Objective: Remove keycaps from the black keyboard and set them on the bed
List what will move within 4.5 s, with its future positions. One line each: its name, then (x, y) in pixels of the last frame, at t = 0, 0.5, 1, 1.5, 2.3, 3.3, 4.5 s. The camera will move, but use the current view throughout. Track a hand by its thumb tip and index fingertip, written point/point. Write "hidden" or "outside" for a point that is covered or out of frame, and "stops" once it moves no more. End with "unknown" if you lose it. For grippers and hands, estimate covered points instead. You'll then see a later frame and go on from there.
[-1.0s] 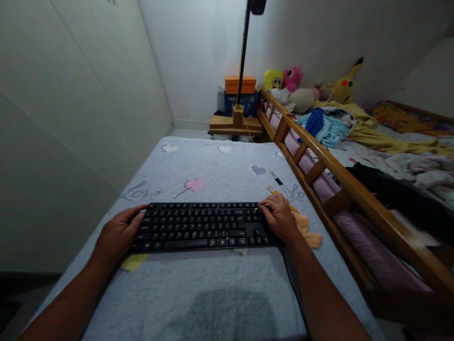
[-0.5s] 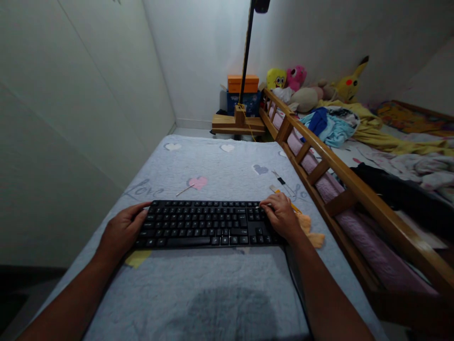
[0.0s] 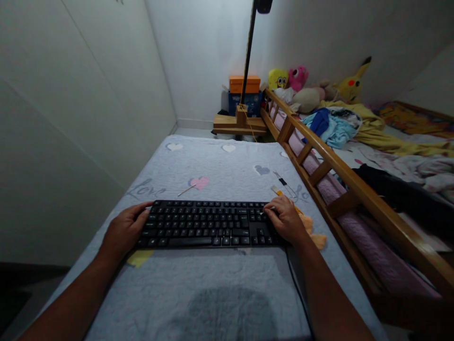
cotton swab: (267, 210) (262, 211) (267, 209) (269, 206) (274, 210) (272, 212) (272, 202)
right hand: (266, 209)/(264, 213) (263, 210)/(260, 215) (267, 208)/(264, 212) (268, 206)/(265, 209) (272, 209)/(270, 213) (273, 210)/(271, 214) (272, 202)/(269, 206)

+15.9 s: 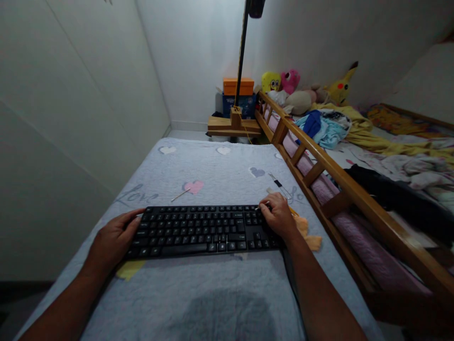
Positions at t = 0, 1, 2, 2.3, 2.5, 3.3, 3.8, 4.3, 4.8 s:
cotton swab: (264, 207) (257, 205) (258, 206) (258, 206) (258, 207) (257, 207) (258, 206) (256, 204) (251, 204)
right hand: (262, 205)/(260, 209) (256, 204)/(252, 208) (255, 206)/(252, 209) (256, 207)/(253, 211) (256, 207)/(254, 211) (256, 207)/(253, 211) (255, 206)/(254, 210) (254, 203)/(252, 208) (248, 204)/(246, 208)

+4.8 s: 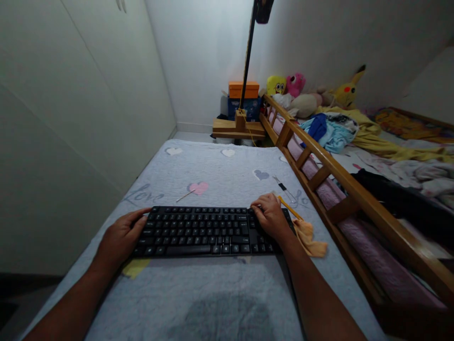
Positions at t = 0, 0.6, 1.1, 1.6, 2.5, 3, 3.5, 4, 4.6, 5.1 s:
left hand: (146, 217)/(150, 211) (146, 217)/(151, 210) (146, 218)/(151, 211) (147, 217)/(150, 210) (145, 217)/(150, 210) (146, 217)/(151, 210) (151, 208)/(155, 206) (158, 202)/(162, 199) stops

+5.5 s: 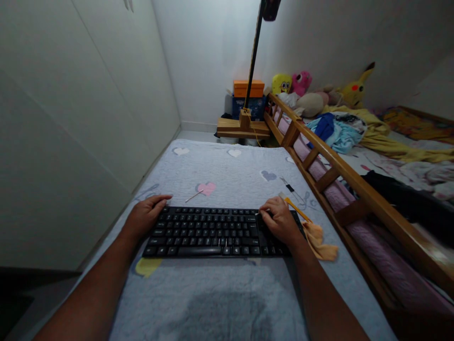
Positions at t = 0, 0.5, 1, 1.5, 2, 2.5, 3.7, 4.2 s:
cotton swab: (263, 211) (260, 211) (263, 209) (256, 209) (257, 209) (253, 205) (252, 207) (251, 210)
right hand: (263, 211)/(260, 216) (259, 212)/(256, 216) (262, 209)/(259, 213) (255, 209)/(252, 213) (256, 210)/(253, 214) (250, 205)/(248, 210) (249, 207)/(247, 211) (249, 211)/(246, 215)

